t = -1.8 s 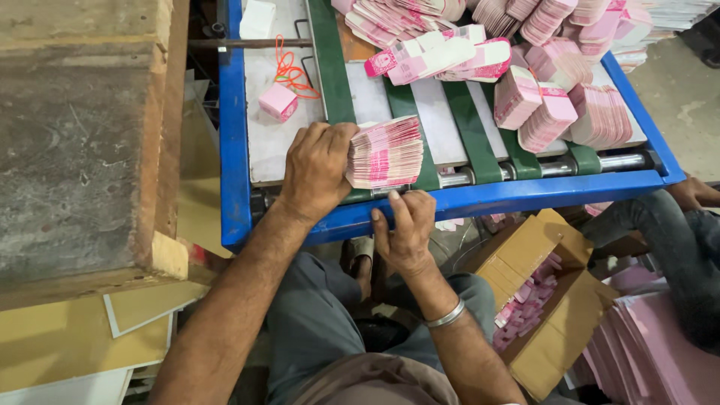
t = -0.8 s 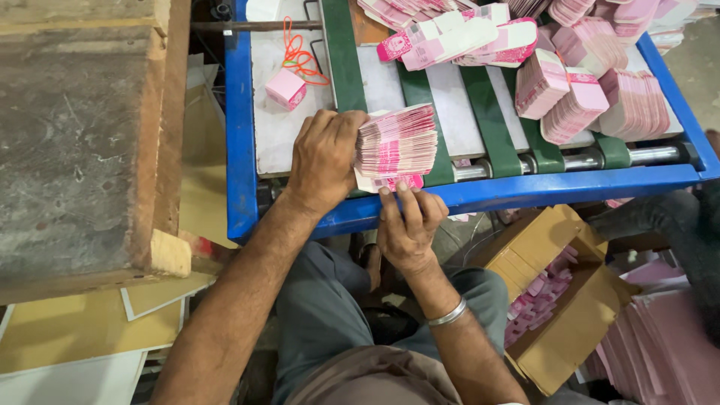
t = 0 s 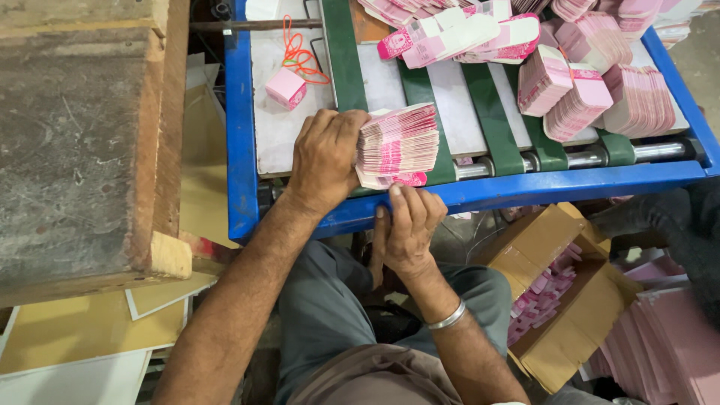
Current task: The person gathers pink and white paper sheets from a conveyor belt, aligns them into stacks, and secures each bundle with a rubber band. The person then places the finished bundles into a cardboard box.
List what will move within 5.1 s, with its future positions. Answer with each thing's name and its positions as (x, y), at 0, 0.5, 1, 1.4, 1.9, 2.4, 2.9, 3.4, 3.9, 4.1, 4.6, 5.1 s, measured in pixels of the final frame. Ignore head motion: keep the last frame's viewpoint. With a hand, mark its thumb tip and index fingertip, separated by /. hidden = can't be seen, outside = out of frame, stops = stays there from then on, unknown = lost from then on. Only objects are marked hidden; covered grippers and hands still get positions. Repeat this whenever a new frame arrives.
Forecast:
right hand: (382, 205)/(393, 185) (377, 204)/(392, 179) (377, 204)/(390, 180) (376, 203)/(392, 180) (374, 202)/(394, 173) (377, 199)/(392, 175) (375, 198)/(394, 175) (374, 196)/(394, 167) (376, 193)/(393, 170) (378, 193)/(393, 170) (378, 192)/(393, 168) (377, 193)/(403, 164)

